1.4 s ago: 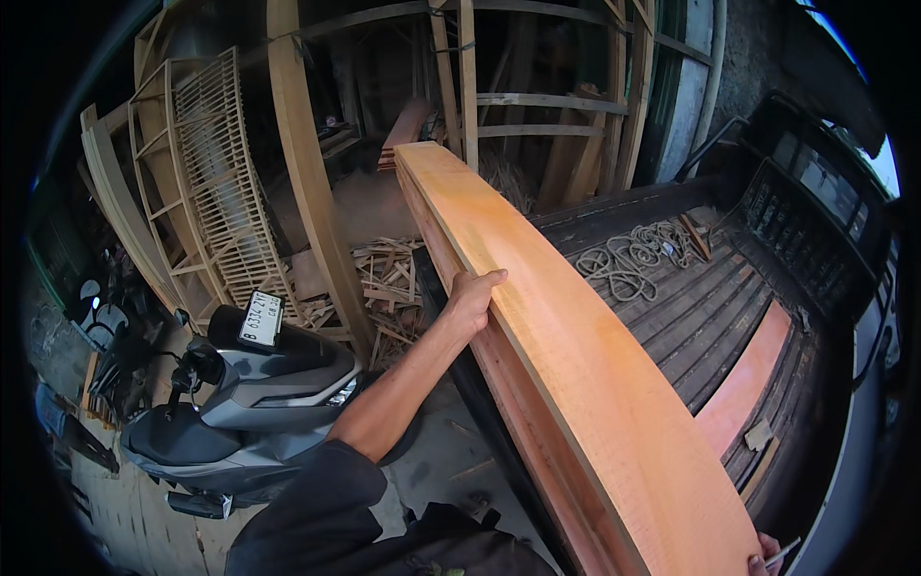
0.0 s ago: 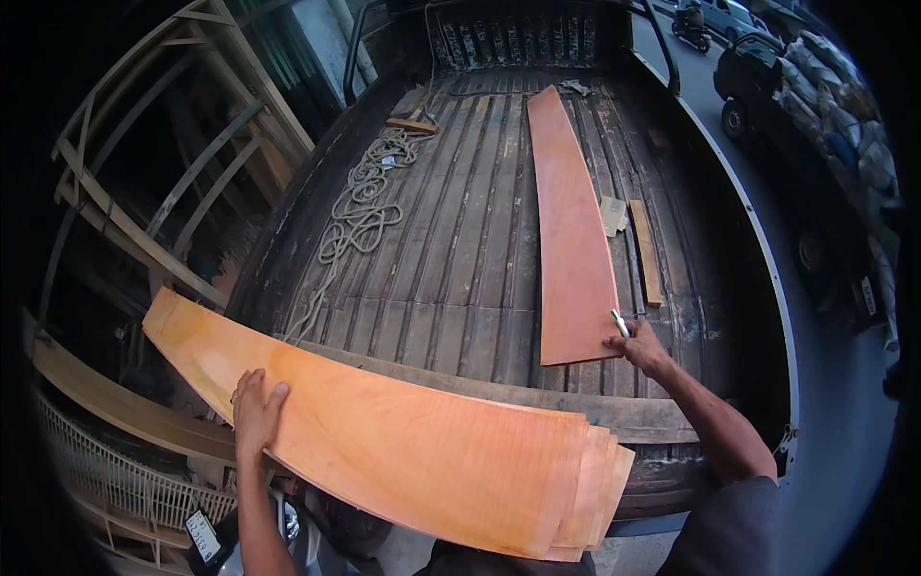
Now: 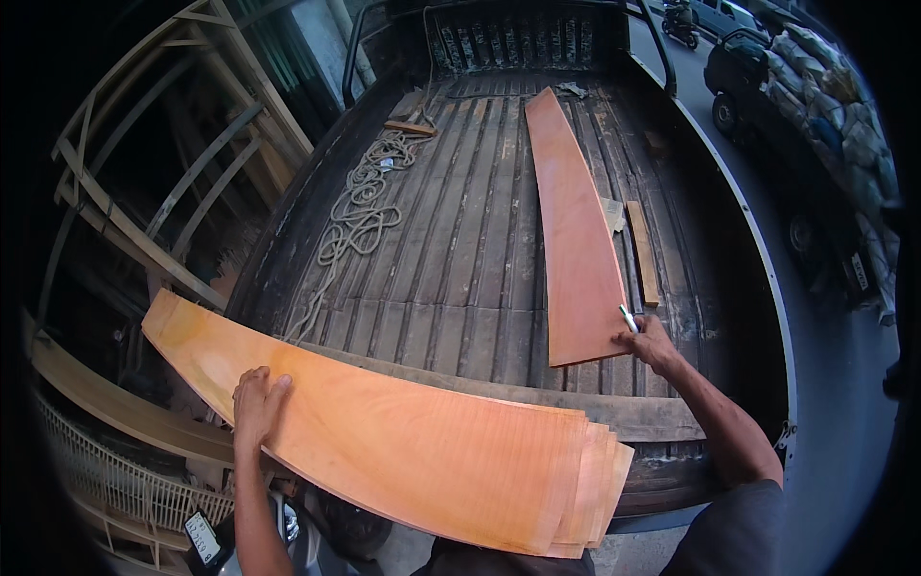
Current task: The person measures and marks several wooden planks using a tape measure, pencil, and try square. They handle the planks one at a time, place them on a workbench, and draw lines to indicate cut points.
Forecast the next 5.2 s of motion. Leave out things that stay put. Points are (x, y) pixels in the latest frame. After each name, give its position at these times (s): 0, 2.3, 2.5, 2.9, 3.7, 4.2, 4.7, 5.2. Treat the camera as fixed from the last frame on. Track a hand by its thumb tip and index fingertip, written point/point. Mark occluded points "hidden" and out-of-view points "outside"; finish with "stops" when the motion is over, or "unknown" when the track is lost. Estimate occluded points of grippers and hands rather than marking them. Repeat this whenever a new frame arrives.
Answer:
pink wooden plank: (576, 226) (267, 362) (261, 352) (260, 369) (260, 369) (260, 369) hidden hidden
green and white marker pen: (629, 320) hidden hidden (513, 367) outside outside outside hidden
left hand: (286, 375)/(267, 365) (224, 398)/(238, 391) (207, 383)/(222, 381) (284, 477)/(297, 488) outside outside outside outside
right hand: (615, 340)/(625, 345) (737, 375)/(736, 375) (676, 371)/(678, 379) (492, 389)/(506, 369) outside outside unknown

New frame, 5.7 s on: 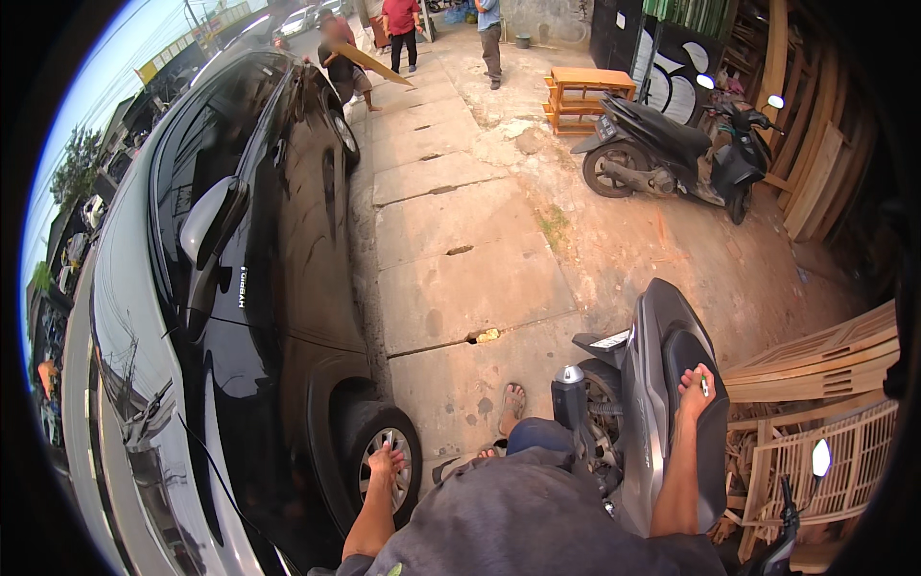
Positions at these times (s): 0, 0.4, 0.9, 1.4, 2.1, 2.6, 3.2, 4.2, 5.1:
green and white marker pen: (704, 384) (697, 357) (694, 368) (686, 405) (744, 311) (777, 341) hidden hidden (852, 485)
left hand: (385, 442)/(392, 447) (413, 380)/(418, 392) (484, 249)/(480, 258) (631, 191)/(625, 194) (696, 233)/(687, 234) (751, 234)/(743, 235) (805, 268)/(799, 265) (856, 347)/(853, 345) (875, 391)/(870, 390)
right hand: (698, 368)/(697, 365) (698, 340)/(709, 347) (690, 356)/(705, 366) (687, 392)/(693, 411) (752, 304)/(741, 309) (777, 334)/(771, 333) (816, 347)/(814, 348) (842, 377)/(839, 375) (853, 480)/(850, 480)

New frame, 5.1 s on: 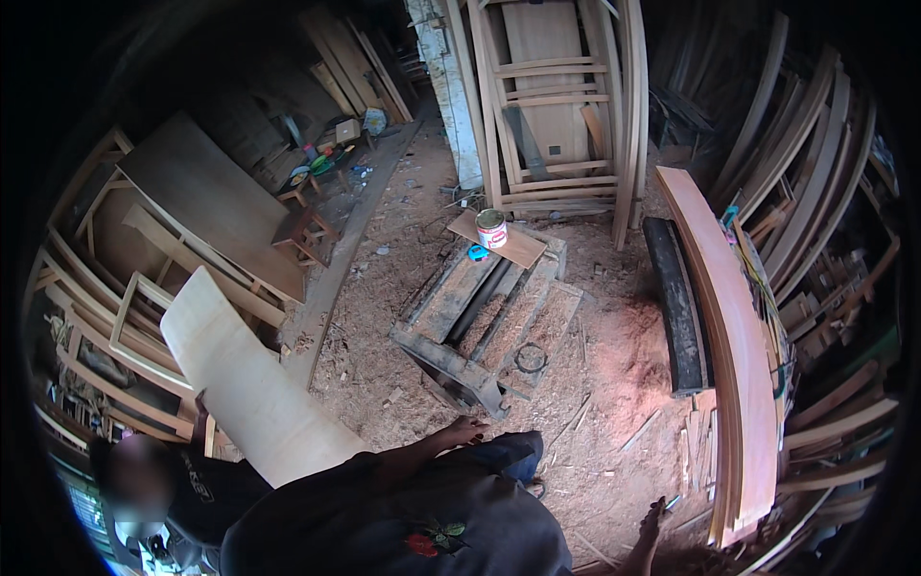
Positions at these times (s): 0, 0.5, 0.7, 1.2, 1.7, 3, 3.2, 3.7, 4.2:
pink wooden plank: (737, 324) (737, 324) (737, 324) (737, 324) (737, 324) (697, 340) (699, 354) (703, 376) (702, 406)
green and white marker pen: (671, 503) (706, 449) (718, 426) (745, 363) (738, 347) (704, 332) (705, 332) (695, 334) (665, 410)
left hand: (489, 425)/(484, 431) (527, 420)/(512, 424) (556, 398)/(541, 403) (583, 336)/(570, 348) (601, 277)/(591, 282) (655, 193)/(647, 184) (654, 192)/(646, 182) (701, 268)/(712, 253) (695, 274)/(714, 254)
right hand: (664, 495)/(655, 507) (638, 503)/(630, 513) (641, 487)/(631, 498) (742, 353)/(729, 360) (736, 338)/(725, 345) (704, 322)/(695, 320) (704, 320)/(696, 319) (698, 321)/(687, 324) (674, 396)/(668, 393)

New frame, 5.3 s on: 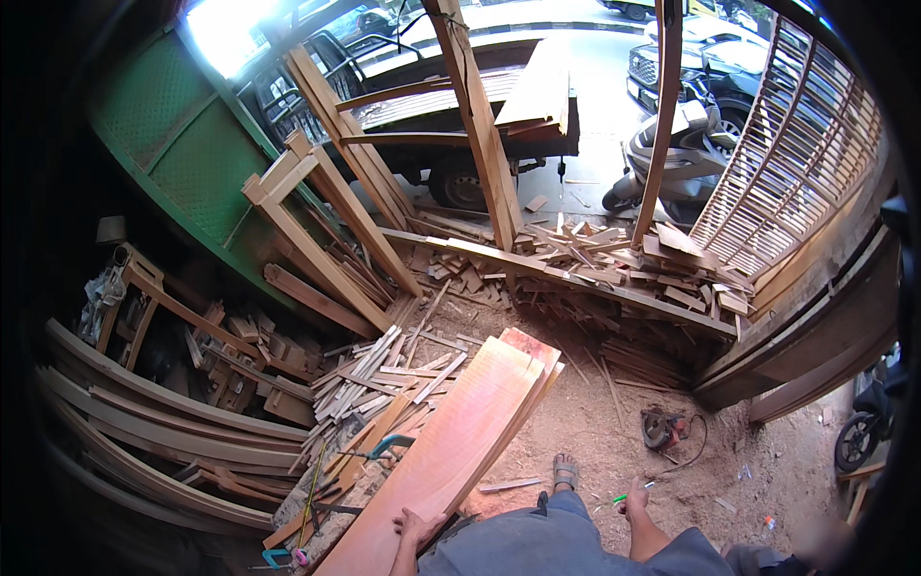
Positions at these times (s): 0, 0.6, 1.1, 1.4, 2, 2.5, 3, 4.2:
pink wooden plank: (541, 84) (541, 84) (541, 84) (541, 84) (539, 81) (545, 85) (530, 124) (483, 368)
green and white marker pen: (633, 492) (617, 393) (642, 433) (654, 372) (665, 348) (674, 328) (582, 167) hidden
left hand: (446, 518)/(398, 510) (436, 522)/(402, 516) (455, 398)/(454, 401) (517, 221)/(517, 227) (522, 124)/(525, 130) (553, 137)/(553, 143) (526, 287)/(527, 294) (444, 538)/(445, 538)
right hand: (638, 477)/(629, 493) (608, 393)/(606, 408) (633, 436)/(634, 446) (648, 363)/(644, 375) (666, 359)/(666, 369) (661, 324)/(665, 330) (573, 161)/(566, 180) (534, 227)/(537, 234)

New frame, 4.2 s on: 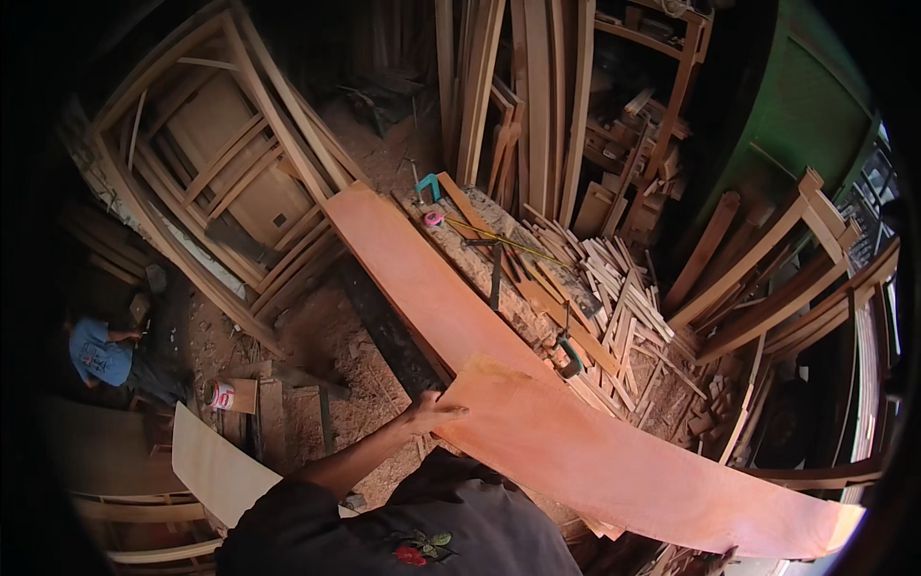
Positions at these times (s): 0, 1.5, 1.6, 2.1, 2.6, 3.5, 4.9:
pink wooden plank: (633, 475) (416, 300) (423, 300) (469, 279) (521, 318) (469, 311) (419, 280)
green and white marker pen: hidden (506, 425) (505, 418) (527, 392) (479, 387) (487, 381) (463, 391)
left hand: (462, 411)/(461, 407) (376, 304)/(394, 272) (391, 303)/(404, 288) (441, 255)/(452, 245) (440, 252)/(460, 237) (407, 271)/(415, 264) (382, 260)/(397, 238)
right hand: (735, 537)/(728, 535) (504, 403)/(503, 407) (506, 397)/(504, 402) (517, 381)/(514, 382) (472, 372)/(471, 374) (490, 361)/(487, 365) (460, 380)/(450, 391)

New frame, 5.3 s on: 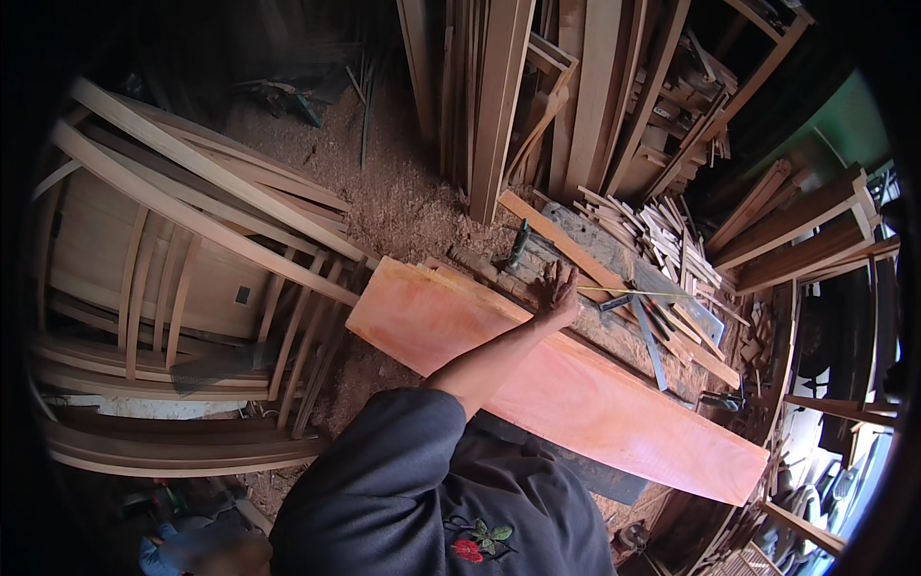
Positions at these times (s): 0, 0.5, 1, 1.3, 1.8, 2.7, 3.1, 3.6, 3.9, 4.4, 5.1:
pink wooden plank: (554, 386) (554, 386) (554, 386) (554, 386) (612, 407) (647, 401) (655, 400) (674, 392) (691, 355) (711, 319) (741, 307)
green and white marker pen: hidden hidden hidden hidden (623, 470) (630, 453) (635, 470) (644, 508) (656, 488) (679, 466) (689, 465)
pink tape measure: (554, 292) (555, 300) (546, 347) (535, 398) (523, 397) (527, 410) (563, 418) (670, 396) (662, 393) (668, 387) (674, 388)
left hand: (572, 293)/(569, 266) (567, 306)/(558, 296) (564, 347)/(564, 346) (550, 401)/(548, 399) (543, 397)/(538, 395) (547, 412)/(540, 406) (579, 425)/(574, 416) (670, 416)/(669, 394) (656, 417)/(664, 393) (660, 409)/(669, 394) (667, 407)/(675, 397)
right hand: (605, 507)/(598, 518) (606, 506)/(599, 516) (607, 493)/(602, 500) (615, 480)/(604, 487) (618, 455)/(606, 465) (624, 441)/(611, 449) (631, 470)/(622, 479) (648, 500)/(640, 498) (663, 482)/(660, 476) (689, 464)/(688, 455) (699, 463)/(692, 461)

